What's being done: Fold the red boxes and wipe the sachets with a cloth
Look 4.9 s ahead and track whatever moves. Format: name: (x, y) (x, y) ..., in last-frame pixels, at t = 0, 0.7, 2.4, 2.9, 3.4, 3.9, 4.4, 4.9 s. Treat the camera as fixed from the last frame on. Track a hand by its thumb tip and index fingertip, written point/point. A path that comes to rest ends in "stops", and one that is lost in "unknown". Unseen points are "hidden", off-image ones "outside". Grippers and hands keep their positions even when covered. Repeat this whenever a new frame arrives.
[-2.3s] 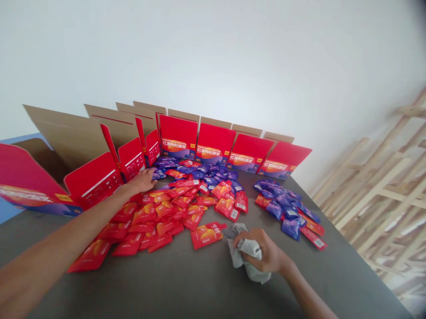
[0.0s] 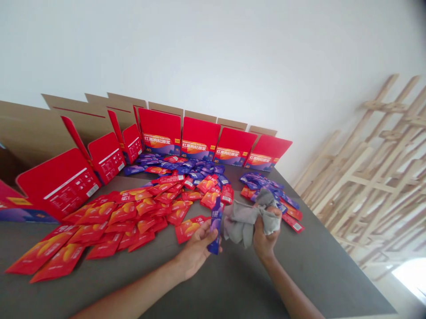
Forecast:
grey cloth: (250, 219) (220, 239) (268, 190) (240, 232) (230, 240) (236, 216) (222, 229) (236, 212)
purple sachet: (216, 227) (212, 211) hidden hidden hidden hidden hidden hidden
purple sachet: hidden hidden hidden hidden hidden (192, 182) (208, 210) (226, 235)
left hand: (219, 230)/(219, 226) (210, 221)/(212, 209) (223, 242)/(231, 232) (197, 192)/(203, 191) (199, 178)/(197, 172) (194, 190)/(193, 181) (206, 226)/(206, 205) (229, 257)/(224, 221)
right hand: (258, 213)/(263, 217) (215, 250)/(210, 243) (265, 168)/(267, 169) (237, 222)/(232, 221) (225, 238)/(221, 239) (237, 215)/(238, 211) (214, 235)/(217, 225) (241, 211)/(242, 206)

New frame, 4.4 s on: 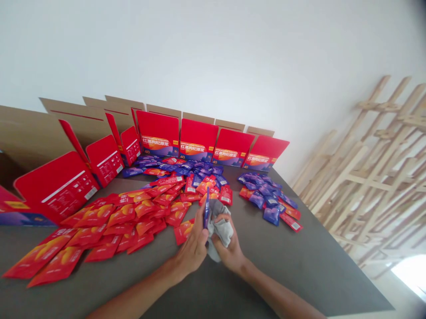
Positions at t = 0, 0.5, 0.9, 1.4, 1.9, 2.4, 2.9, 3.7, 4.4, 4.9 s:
grey cloth: (220, 229) (235, 212) (252, 209) (219, 228) (246, 214) (229, 259) (243, 235) (235, 228) (228, 223) (215, 235)
purple sachet: (206, 211) (225, 235) (215, 222) (207, 209) (219, 224) (213, 233) (228, 207) hidden hidden hidden
red sachet: (184, 231) (184, 231) (184, 231) (184, 231) (184, 231) (184, 231) (184, 231) (184, 231) (206, 230) (203, 220)
left hand: (205, 227)/(205, 206) (229, 257)/(223, 221) (217, 225)/(216, 214) (205, 215)/(206, 204) (213, 222)/(218, 212) (211, 218)/(213, 222) (208, 219)/(211, 214) (212, 232)/(221, 231) (206, 222)/(211, 214) (200, 218)/(206, 209)
right hand: (213, 235)/(216, 225) (239, 210)/(240, 206) (250, 210)/(256, 206) (213, 244)/(207, 233) (244, 209)/(243, 205) (215, 233)/(215, 232) (238, 210)/(239, 206) unknown

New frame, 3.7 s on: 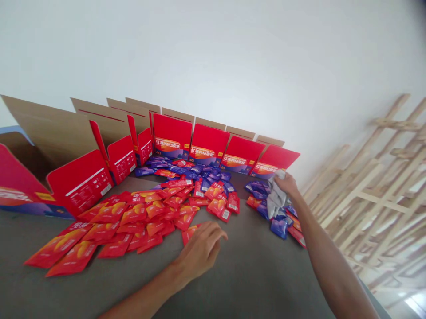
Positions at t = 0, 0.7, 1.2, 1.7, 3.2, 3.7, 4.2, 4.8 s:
grey cloth: (244, 238) (237, 232) (223, 243) (249, 224) (241, 246) (301, 208) (291, 208) (321, 213)
red sachet: (190, 234) (217, 238) (216, 227) (219, 235) (225, 220) (283, 186) (271, 191) (276, 194)
left hand: (220, 239)/(229, 239) (215, 228)/(218, 220) (210, 224)/(215, 215) (221, 228)/(219, 219) (218, 224)/(217, 213) (229, 256)/(234, 251) (228, 268)/(236, 278) (225, 270)/(235, 281)

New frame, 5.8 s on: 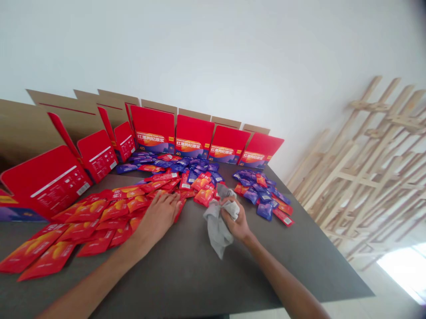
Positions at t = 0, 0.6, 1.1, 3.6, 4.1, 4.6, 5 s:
grey cloth: (220, 220) (204, 225) (229, 208) (263, 184) (220, 222) (221, 225) (220, 226)
red sachet: (174, 206) (196, 206) (204, 230) hidden hidden hidden hidden
red sachet: hidden hidden hidden hidden hidden (137, 199) (122, 190)
left hand: (178, 204)/(181, 205) (191, 212)/(205, 214) (209, 228)/(211, 220) (199, 218)/(202, 207) (156, 201)/(145, 190) (142, 199)/(137, 200) (126, 196)/(124, 200)
right hand: (221, 211)/(221, 208) (198, 239)/(196, 229) (223, 209)/(226, 207) (261, 160)/(264, 163) (218, 220)/(214, 219) (213, 227)/(209, 225) (211, 228)/(208, 226)

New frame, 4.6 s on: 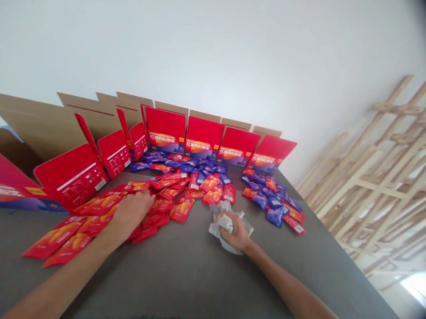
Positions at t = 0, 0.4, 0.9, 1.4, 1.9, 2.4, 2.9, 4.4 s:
grey cloth: (228, 228) (227, 229) (225, 219) (218, 225) (234, 217) (217, 224) (234, 216) hidden
red sachet: (148, 197) (135, 187) (200, 215) (208, 215) (213, 225) (206, 213) (212, 222) hidden
left hand: (152, 197)/(147, 198) (138, 193)/(135, 197) (187, 214)/(196, 216) (205, 217)/(216, 213) (212, 221)/(219, 225) (205, 214)/(211, 213) (208, 218)/(216, 215) (213, 224)/(206, 247)
right hand: (220, 229)/(217, 226) (219, 230)/(216, 228) (218, 227)/(219, 223) (211, 234)/(206, 230) (228, 222)/(229, 219) (208, 236)/(204, 231) (230, 211)/(230, 209) unknown

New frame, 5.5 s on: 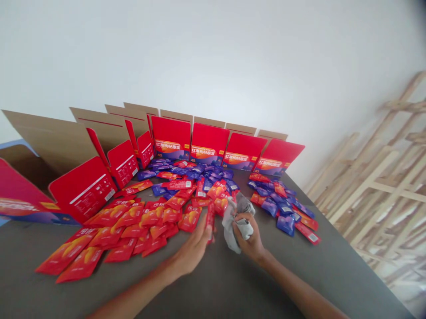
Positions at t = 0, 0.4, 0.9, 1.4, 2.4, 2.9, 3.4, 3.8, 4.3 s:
grey cloth: (238, 222) (228, 240) (248, 219) (231, 229) (235, 246) (282, 196) (277, 195) (272, 203) (243, 228)
red sachet: (210, 222) (215, 221) (229, 232) (220, 233) (219, 226) (276, 171) hidden hidden hidden
left hand: (209, 225)/(213, 216) (216, 228)/(216, 213) (231, 239)/(231, 226) (217, 225)/(223, 220) (212, 219)/(216, 218) (218, 225)/(224, 218) (217, 224)/(224, 218) (205, 216)/(212, 213) (185, 208)/(178, 198)
right hand: (233, 223)/(234, 221) (220, 241)/(222, 240) (251, 209)/(253, 209) (225, 238)/(223, 232) (220, 236)/(225, 242) (279, 169)/(282, 176) (269, 169)/(272, 167) (263, 184)/(265, 190) (235, 222)/(236, 227)

